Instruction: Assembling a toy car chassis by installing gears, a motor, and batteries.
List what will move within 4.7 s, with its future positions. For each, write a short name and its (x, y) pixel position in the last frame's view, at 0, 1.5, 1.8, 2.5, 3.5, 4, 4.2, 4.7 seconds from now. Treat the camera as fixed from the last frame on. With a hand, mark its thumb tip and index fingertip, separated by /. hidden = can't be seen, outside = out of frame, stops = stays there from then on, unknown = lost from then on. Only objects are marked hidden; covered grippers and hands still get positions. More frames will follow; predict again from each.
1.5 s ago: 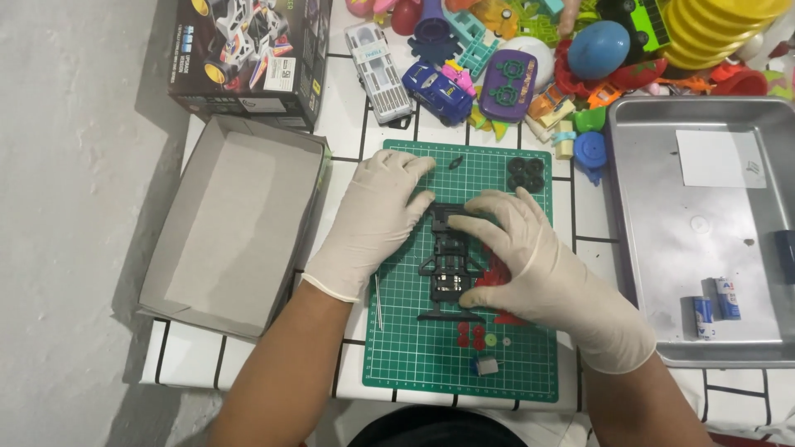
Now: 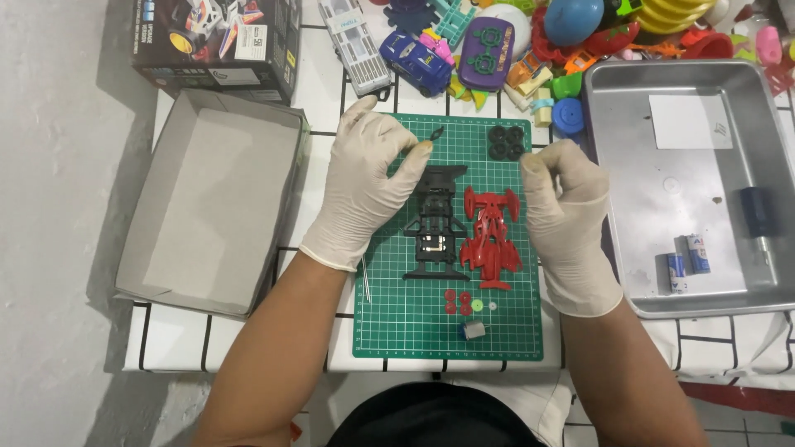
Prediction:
small silver motor with blue cap: (472, 330) (499, 317) (493, 298) (485, 291) (490, 292) hidden hidden hidden
left hand: (434, 140)/(412, 156) (510, 347)/(520, 304) (503, 325)/(507, 299) (499, 316)/(495, 293) (502, 317)/(497, 293) (500, 319)/(494, 301) (504, 319)/(497, 295) (505, 313)/(493, 294)
right hand: (530, 151)/(526, 180) (513, 339)/(502, 308) (536, 313)/(527, 293) (540, 313)/(539, 294) (537, 310)/(531, 295) (493, 298)/(503, 307) (497, 303)/(505, 323) (503, 301)/(525, 337)

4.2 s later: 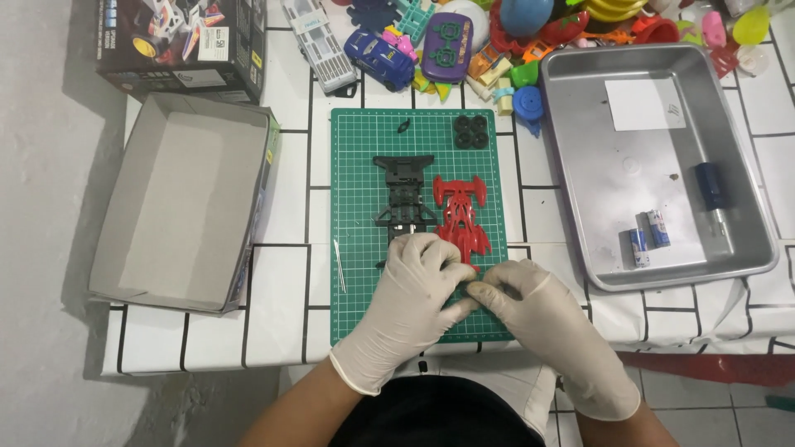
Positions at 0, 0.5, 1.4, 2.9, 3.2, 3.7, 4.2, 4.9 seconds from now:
small silver motor with blue cap: hidden hidden hidden (416, 234) (391, 152) (406, 169) (396, 169) (392, 168)
tiny white pinion gear: hidden hidden hidden hidden (409, 166) (421, 179) (417, 174) (412, 173)
left hand: (475, 300)/(466, 277) (476, 294)/(463, 276) (477, 297)/(467, 279) (435, 245)/(429, 229) (396, 158)/(401, 140) (413, 176)/(416, 156) (408, 174)/(408, 156) (404, 175)/(402, 157)
right hand: (467, 284)/(476, 304) (473, 282)/(494, 315) (473, 292)/(499, 321) (486, 279)/(480, 271) (415, 187)/(428, 147) (419, 184)/(424, 171) (413, 191)/(420, 162) (416, 191)/(419, 161)

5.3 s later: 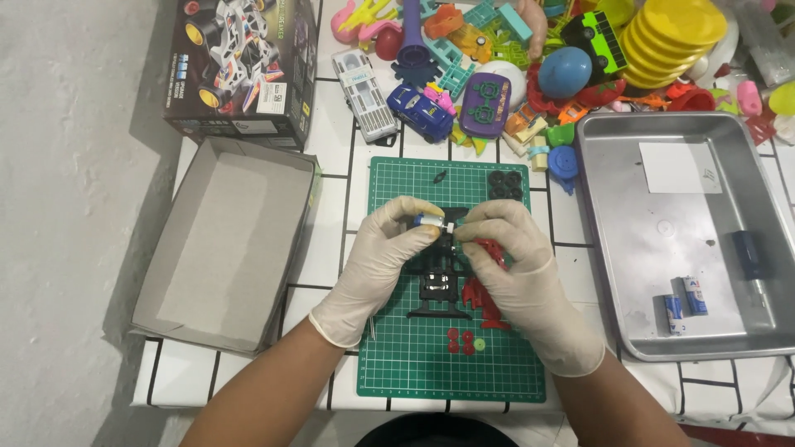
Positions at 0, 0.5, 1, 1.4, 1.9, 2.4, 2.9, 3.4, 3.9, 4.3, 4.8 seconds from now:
small silver motor with blue cap: (430, 221) (358, 182) (356, 182) (378, 187) (367, 180) (371, 181) (418, 226) (453, 213) (473, 212) (456, 247) (440, 278)
tiny white pinion gear: (450, 227) (380, 178) (377, 177) (399, 184) (388, 178) (391, 178) hidden hidden hidden hidden hidden
left hand: (440, 227)/(437, 209) (378, 184)/(365, 171) (373, 182)/(362, 169) (397, 185)/(385, 173) (385, 179)/(374, 167) (389, 180)/(378, 169) (444, 225)/(429, 218) (451, 241)/(435, 202) (432, 240)/(440, 202) (428, 245)/(436, 205) (431, 260)/(439, 211)
right hand: (463, 240)/(458, 227) (430, 281)/(425, 263) (404, 305)/(393, 252) (413, 276)/(407, 248) (377, 352)/(370, 285) (375, 346)/(369, 285) (433, 241)/(433, 213) (457, 230)/(459, 201) (478, 225)/(465, 204) (461, 262)/(454, 234) (444, 292)/(439, 271)

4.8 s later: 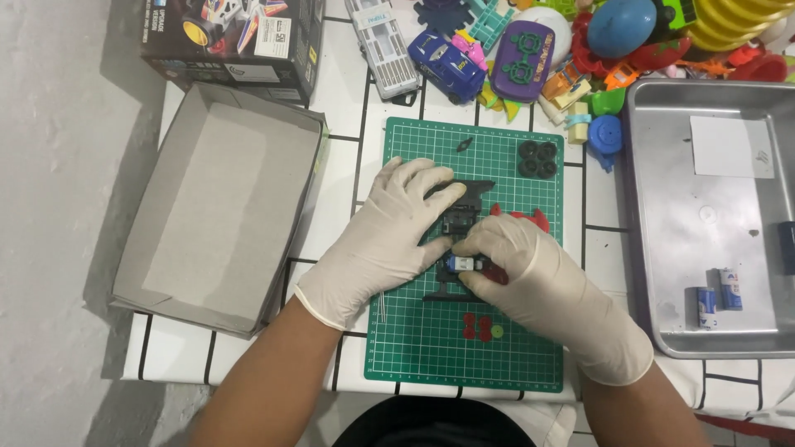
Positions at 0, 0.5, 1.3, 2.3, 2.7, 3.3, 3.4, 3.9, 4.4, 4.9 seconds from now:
right hand: (464, 277)/(460, 255) (464, 275)/(458, 259) (470, 267)/(469, 266) (462, 267)/(464, 266) (464, 266)/(461, 251) (460, 264)/(460, 255) (469, 251)/(470, 241) (521, 284)/(515, 215) (513, 303)/(494, 227) (507, 301)/(489, 225)

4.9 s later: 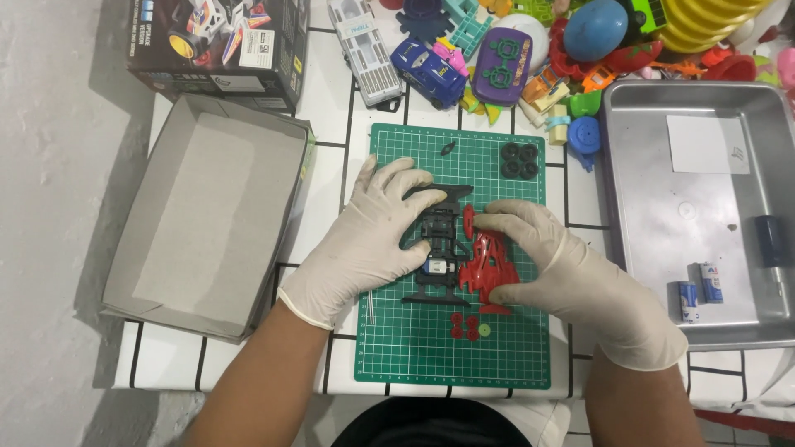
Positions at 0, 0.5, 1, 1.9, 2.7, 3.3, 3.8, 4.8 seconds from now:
left hand: (427, 243)/(443, 196) (427, 244)/(444, 196) (428, 244)/(444, 196) (429, 245)/(446, 198) (382, 290)/(374, 253) (381, 338)/(370, 274) (377, 335)/(369, 270) (373, 333)/(366, 279)
right hand: (493, 300)/(472, 225) (491, 299)/(472, 227) (491, 299)/(471, 227) (492, 299)/(468, 226) (594, 187)/(591, 214) (589, 189)/(591, 213) (582, 190)/(586, 218) (578, 190)/(583, 218)

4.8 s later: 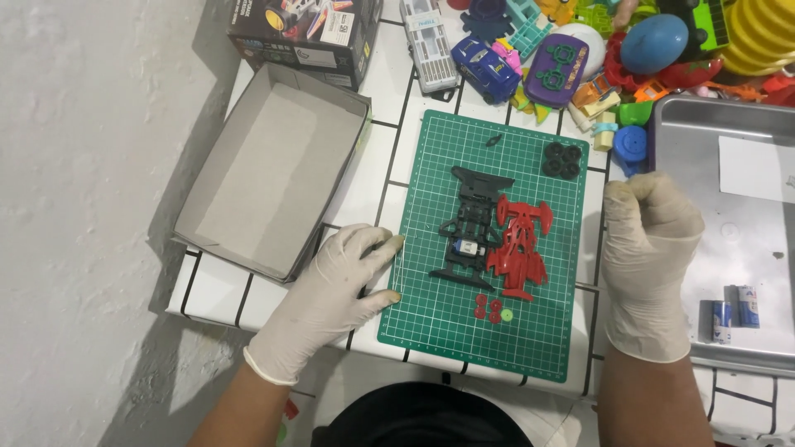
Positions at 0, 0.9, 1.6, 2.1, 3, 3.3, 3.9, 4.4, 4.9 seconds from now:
thin metal axle: (396, 267) (396, 268) (498, 233) (646, 165) (584, 167) (545, 187) (520, 194) stops
black toy wheel: (551, 166) (551, 166) (551, 166) (567, 167) (532, 161) (506, 187) (495, 195) (499, 197) (502, 198)
left hand: (399, 296)/(400, 245) (398, 299)/(395, 248) (471, 236)/(497, 186) (575, 180)/(587, 152) (540, 162)/(566, 146) (515, 184)/(532, 159) (509, 188)/(524, 160) (516, 189)/(529, 162) (515, 194)/(527, 163)
right hand: (615, 183)/(617, 213) (614, 182)/(618, 212) (595, 194)/(585, 190) (678, 159)/(680, 153) (602, 169)/(592, 158) (560, 193)/(549, 178) (531, 201)/(527, 195) stops

